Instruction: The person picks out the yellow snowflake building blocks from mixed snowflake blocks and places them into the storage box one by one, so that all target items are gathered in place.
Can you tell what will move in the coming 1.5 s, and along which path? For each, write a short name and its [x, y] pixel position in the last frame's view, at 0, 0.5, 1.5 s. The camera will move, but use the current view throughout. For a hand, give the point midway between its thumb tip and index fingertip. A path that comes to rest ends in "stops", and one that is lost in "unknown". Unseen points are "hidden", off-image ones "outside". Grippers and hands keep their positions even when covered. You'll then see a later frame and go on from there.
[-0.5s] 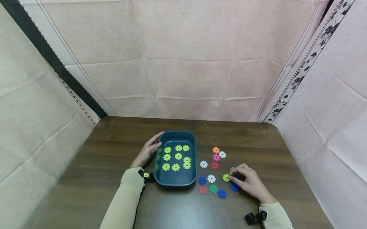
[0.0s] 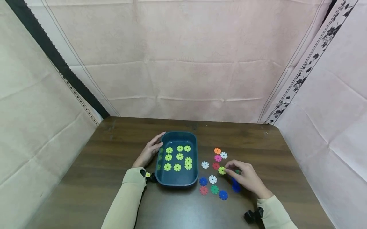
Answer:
yellow snowflake block: [222, 170] [184, 164] [167, 178]
right hand: [223, 170] [184, 163] [165, 173]

